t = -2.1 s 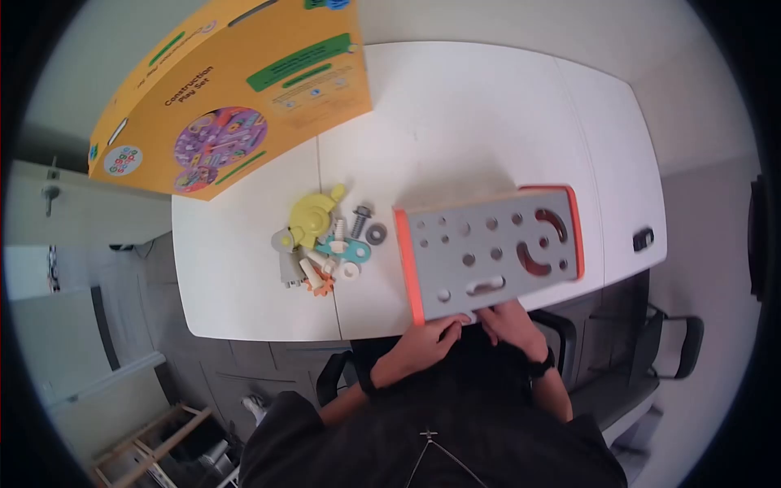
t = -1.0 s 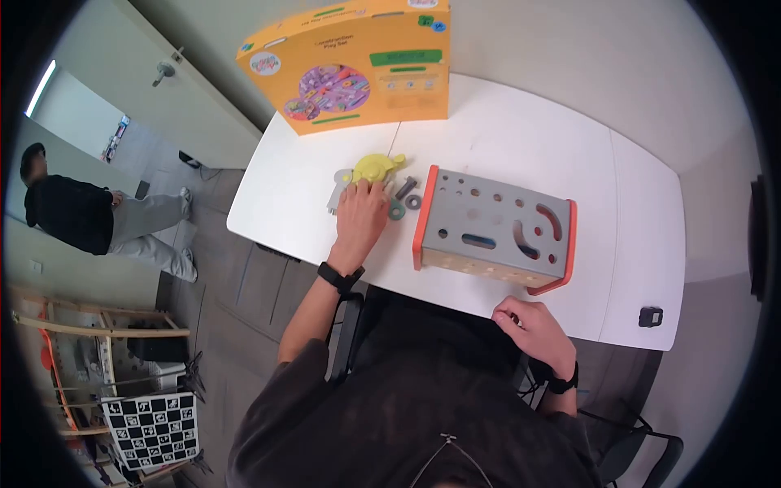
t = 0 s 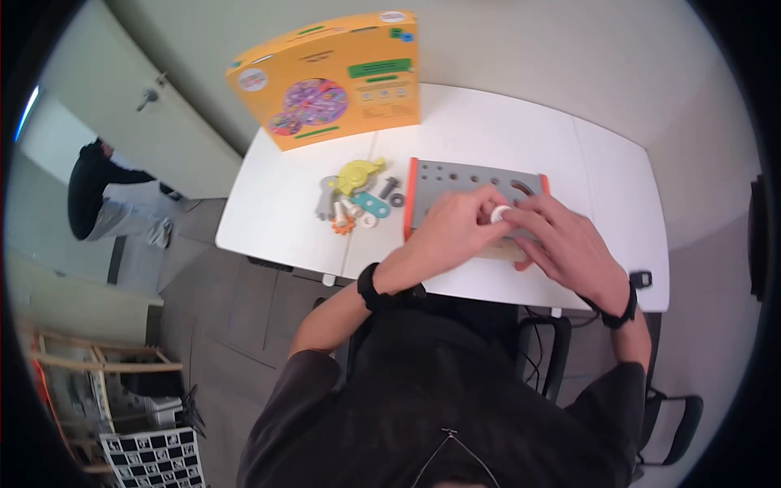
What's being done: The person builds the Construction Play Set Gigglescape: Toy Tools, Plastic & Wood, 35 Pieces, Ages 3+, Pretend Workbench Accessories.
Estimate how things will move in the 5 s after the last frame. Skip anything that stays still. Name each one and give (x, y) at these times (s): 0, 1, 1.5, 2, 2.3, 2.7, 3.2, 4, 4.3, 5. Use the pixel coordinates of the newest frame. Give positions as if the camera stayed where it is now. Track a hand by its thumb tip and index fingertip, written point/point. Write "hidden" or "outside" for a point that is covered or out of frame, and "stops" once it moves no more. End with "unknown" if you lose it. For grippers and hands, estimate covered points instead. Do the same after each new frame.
white toy bolt: (500, 216) (537, 219) (537, 220) (537, 220) (533, 224) (530, 226) (531, 227) (531, 226) hidden hidden
left hand: (505, 225)/(497, 212) (532, 221)/(533, 202) (538, 232)/(544, 182) (536, 229)/(549, 175) (535, 234)/(552, 178) (531, 239)/(545, 180) (528, 239)/(541, 187) (530, 233)/(544, 172) (529, 236)/(545, 175) (533, 241)/(543, 186)
right hand: (519, 238)/(510, 217) (555, 226)/(544, 207) (550, 228)/(544, 208) (550, 216)/(549, 205) (544, 230)/(546, 213) (541, 232)/(539, 218) (543, 230)/(545, 219) (541, 229)/(542, 213) (535, 233)/(544, 223) (536, 231)/(550, 220)

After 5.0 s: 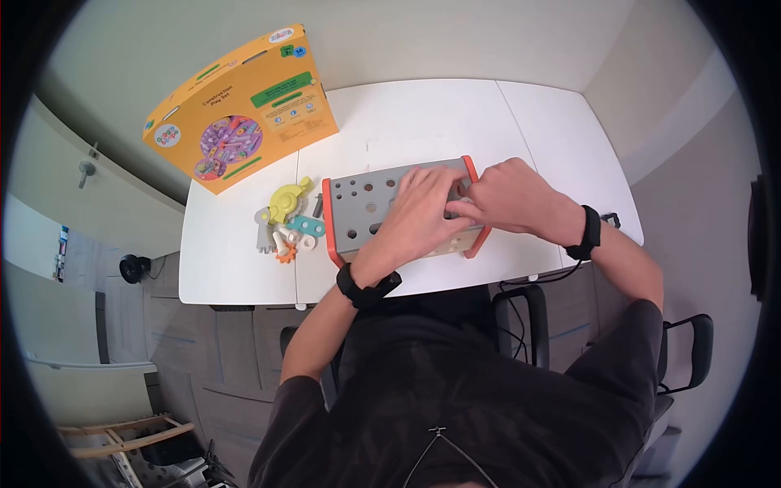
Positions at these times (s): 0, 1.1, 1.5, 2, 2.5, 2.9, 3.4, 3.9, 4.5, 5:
left hand: (469, 223)/(465, 163) (464, 223)/(466, 170) (463, 223)/(467, 165) (465, 224)/(465, 160) (460, 225)/(467, 162) (454, 224)/(468, 170) (465, 233)/(472, 174) (471, 236)/(473, 171) (469, 236)/(466, 179) (467, 232)/(466, 182)

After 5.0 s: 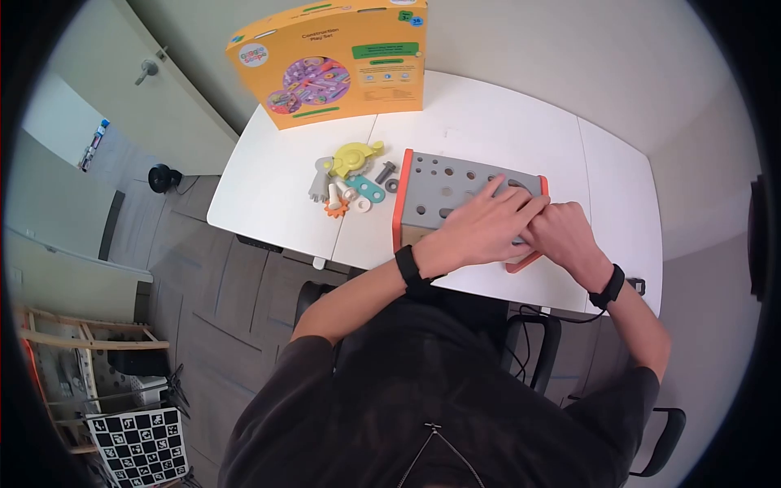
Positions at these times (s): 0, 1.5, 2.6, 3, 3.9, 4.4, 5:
wooden toy toolbox with gray base and orange ends: (470, 207) (469, 203) (469, 203) (469, 203) (469, 203) (468, 199) (468, 187)
white toy bolt: hidden (527, 218) (527, 218) (527, 218) (527, 218) (526, 213) (531, 173)
gray toy bolt: (386, 172) hidden (491, 262) (493, 257) (488, 254) (530, 251) (538, 245)
left hand: (526, 247)/(542, 200) (396, 168)/(388, 163) (475, 286)/(489, 267) (465, 284)/(476, 263) (457, 262)/(458, 241) (452, 237)/(460, 234) (451, 209)/(457, 201)
right hand: (527, 228)/(542, 228) (519, 245)/(534, 206) (495, 281)/(497, 262) (497, 276)/(501, 259) (495, 272)/(503, 259) (529, 271)/(541, 258) (541, 257)/(548, 249)

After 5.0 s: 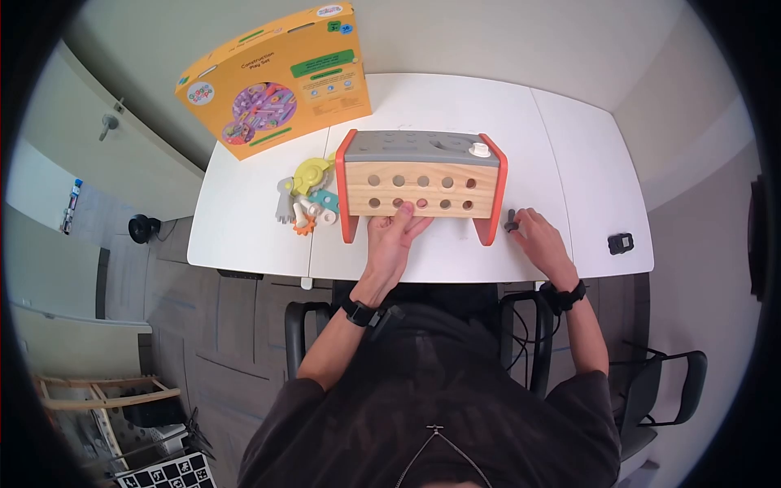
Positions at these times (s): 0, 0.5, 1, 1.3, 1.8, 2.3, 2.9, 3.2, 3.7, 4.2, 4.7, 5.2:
wooden toy toolbox with gray base and orange ends: (421, 178) (420, 169) (408, 173) (437, 185) (442, 242) (431, 260) (428, 245) stops
white toy bolt: (480, 150) (487, 141) (484, 191) (482, 218) (462, 298) (448, 309) (446, 294) stops
gray toy bolt: (510, 221) hidden hidden hidden (486, 206) (486, 206) (486, 206) (486, 206) (489, 215) (493, 217) (480, 224) (454, 224)
left hand: (408, 203)/(414, 194) (401, 194)/(408, 183) (446, 207)/(448, 185) (433, 284)/(457, 263) (415, 272)/(392, 221) (395, 290)/(385, 231) (396, 258)/(386, 220) (384, 232)/(383, 209) (357, 198)/(351, 182) (367, 188)/(364, 175) (412, 232)/(420, 216) (410, 234)/(419, 226)
right hand: (515, 232)/(520, 222) (510, 222)/(520, 169) (458, 223)/(480, 159) (479, 221)/(495, 169) (472, 278)/(466, 254) (462, 288)/(459, 275) (459, 263)/(464, 267) (468, 247)/(471, 245) (487, 230)/(494, 215) (499, 224)/(491, 221) (486, 220)/(475, 222) (474, 220)/(458, 225)

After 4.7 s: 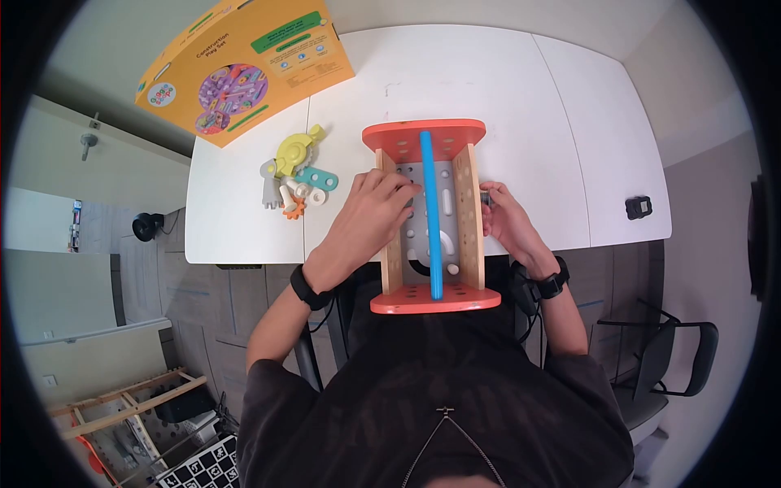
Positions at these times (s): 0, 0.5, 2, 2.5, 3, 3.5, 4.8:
wooden toy toolbox with gray base and orange ends: (431, 216) (429, 216) (409, 211) (416, 215) (418, 213) (418, 213) (412, 194)
gray toy bolt: (484, 196) (456, 197) (484, 185) (496, 217) (494, 190) (473, 197) hidden
gray toy ring nut: hidden hidden (396, 181) (397, 178) (344, 180) (354, 187) hidden
left hand: (408, 211)/(415, 193) (406, 210)/(417, 200) (401, 189)/(403, 172) (408, 188)/(409, 173) (358, 191)/(355, 175) (357, 192)/(358, 175) (395, 227)/(385, 190)
right hand: (492, 188)/(480, 191) (479, 188)/(461, 194) (492, 182)/(479, 183) (498, 207)/(498, 215) (498, 188)/(513, 175) (455, 258)/(469, 251) (482, 277)/(515, 194)

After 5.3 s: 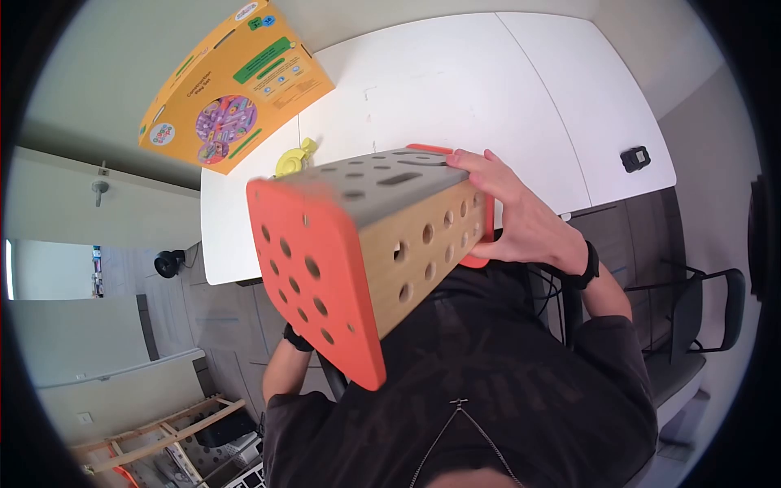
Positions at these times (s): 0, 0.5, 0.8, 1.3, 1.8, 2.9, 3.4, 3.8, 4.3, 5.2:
wooden toy toolbox with gray base and orange ends: (372, 238) (382, 244) (373, 235) (387, 184) (389, 176) (392, 164) (348, 185) (355, 184) (398, 170) (421, 154)
white toy bolt: hidden (451, 153) (440, 170) (424, 198) (419, 189) (420, 184) (424, 187) (427, 189) (430, 191) (442, 184)
gray toy bolt: hidden hidden hidden hidden (469, 272) (480, 262) (465, 181) (440, 173) (433, 179) (445, 162)
left hand: (336, 237)/(334, 216) (350, 248)/(351, 228) (332, 256)/(333, 238) (342, 203)/(341, 203) (339, 184)/(336, 189) (339, 154)/(335, 184) (306, 188)/(308, 183) (314, 201)/(319, 193) (348, 167)/(345, 180) (355, 195)/(349, 178)
right hand: (464, 244)/(459, 175) (456, 233)/(468, 163) (453, 244)/(441, 175) (443, 211)/(433, 177) (475, 263)/(475, 257) (477, 272)/(479, 256) (483, 176)/(474, 171) (457, 168)/(453, 163) (458, 177)/(454, 163) (447, 180)/(457, 150)

